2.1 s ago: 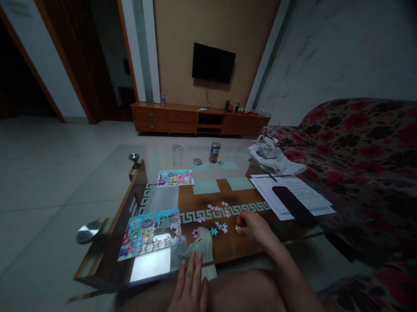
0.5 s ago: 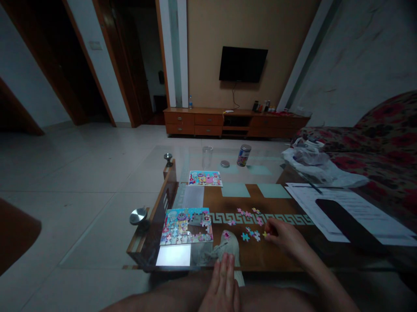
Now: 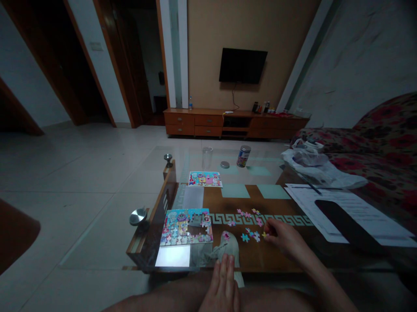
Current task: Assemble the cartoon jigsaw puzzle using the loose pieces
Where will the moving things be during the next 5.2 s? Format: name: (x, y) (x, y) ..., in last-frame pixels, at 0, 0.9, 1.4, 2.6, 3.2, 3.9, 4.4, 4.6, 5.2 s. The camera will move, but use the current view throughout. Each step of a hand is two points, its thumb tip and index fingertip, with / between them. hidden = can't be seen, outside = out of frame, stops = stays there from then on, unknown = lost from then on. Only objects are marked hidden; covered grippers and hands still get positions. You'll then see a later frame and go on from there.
pink puzzle piece: (231, 223) (231, 223) (231, 223) (228, 219) (198, 215) hidden hidden hidden (195, 220)
left hand: (238, 285)/(233, 272) (237, 288)/(233, 280) (237, 288)/(235, 278) (242, 290)/(237, 274) (239, 287)/(235, 266) (208, 251)/(211, 246) (191, 228)/(198, 220) (191, 227)/(199, 221) (189, 221)/(191, 217)
right hand: (270, 237)/(269, 235) (272, 233)/(269, 234) (270, 229)/(267, 231) (230, 222)/(231, 218) (200, 216)/(196, 216) (216, 211)/(211, 212) (217, 214)/(212, 215) stops

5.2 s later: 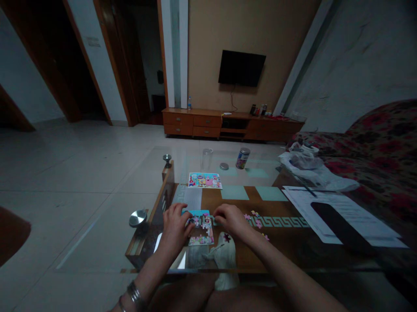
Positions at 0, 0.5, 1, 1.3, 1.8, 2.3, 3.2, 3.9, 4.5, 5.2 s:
right hand: (219, 217)/(214, 219) (218, 217)/(214, 219) (218, 218)/(214, 219) (218, 218)/(214, 218) (217, 218)/(213, 218) (199, 223)/(199, 220) (200, 224)/(201, 218) (199, 223)/(199, 216) (197, 220)/(197, 216) (205, 212)/(202, 210)

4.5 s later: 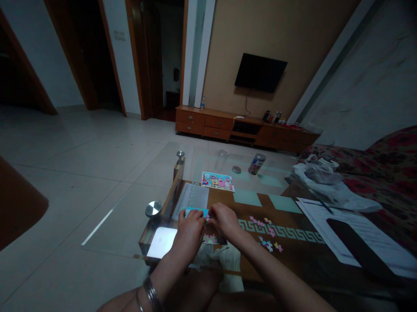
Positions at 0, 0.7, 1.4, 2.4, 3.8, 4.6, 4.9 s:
pink and magenta puzzle piece: (240, 241) (240, 241) (240, 241) (240, 241) hidden (246, 236) (245, 236)
left hand: (201, 226)/(209, 223) (205, 224)/(209, 219) (203, 222)/(210, 217) (180, 209)/(184, 208) (233, 257)/(237, 254) (249, 275)/(249, 274) (250, 277)/(248, 274)
right hand: (211, 220)/(211, 216) (219, 213)/(216, 210) (226, 215)/(221, 214) (235, 220)/(229, 217) (249, 242)/(242, 240) (254, 236)/(254, 237) (251, 239)/(250, 238)

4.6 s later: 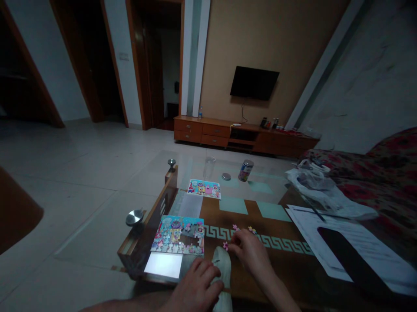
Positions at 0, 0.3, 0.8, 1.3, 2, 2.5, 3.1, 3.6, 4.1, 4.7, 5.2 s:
pink and magenta puzzle piece: (226, 245) (225, 245) (222, 245) (209, 232) (182, 230) (187, 230) stops
left hand: (221, 287)/(221, 286) (221, 289)/(221, 286) (222, 289)/(221, 286) (200, 264)/(207, 261) (175, 236)/(181, 232) (183, 243)/(189, 236) (187, 244)/(189, 236) (189, 245)/(191, 240) (175, 234)/(183, 232) (181, 238)/(186, 229) (183, 240)/(187, 232)
right hand: (233, 245)/(233, 246) (230, 248)/(229, 247) (229, 249)/(225, 246) (213, 233)/(210, 235) (190, 229)/(186, 231) (195, 227)/(190, 228) (194, 229)/(189, 229) (194, 228)/(190, 229) (195, 227)/(191, 227) (195, 233)/(191, 238) (194, 235)/(192, 241)

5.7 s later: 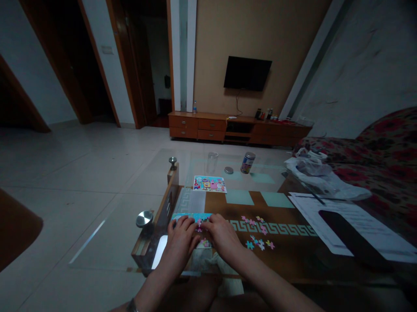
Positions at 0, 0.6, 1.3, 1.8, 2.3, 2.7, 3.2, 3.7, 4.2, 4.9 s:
left hand: (196, 235)/(200, 225) (197, 234)/(202, 226) (191, 234)/(203, 231) (180, 223)/(184, 221) (178, 219)/(179, 222) (179, 220)/(180, 223) stops
right hand: (205, 231)/(201, 230) (209, 227)/(204, 226) (224, 225)/(216, 225) (235, 223)/(228, 224) (262, 211)/(261, 214) (268, 211)/(265, 213) (264, 212)/(262, 215) (265, 213)/(262, 216) (275, 218)/(268, 216) (261, 221)/(263, 222)

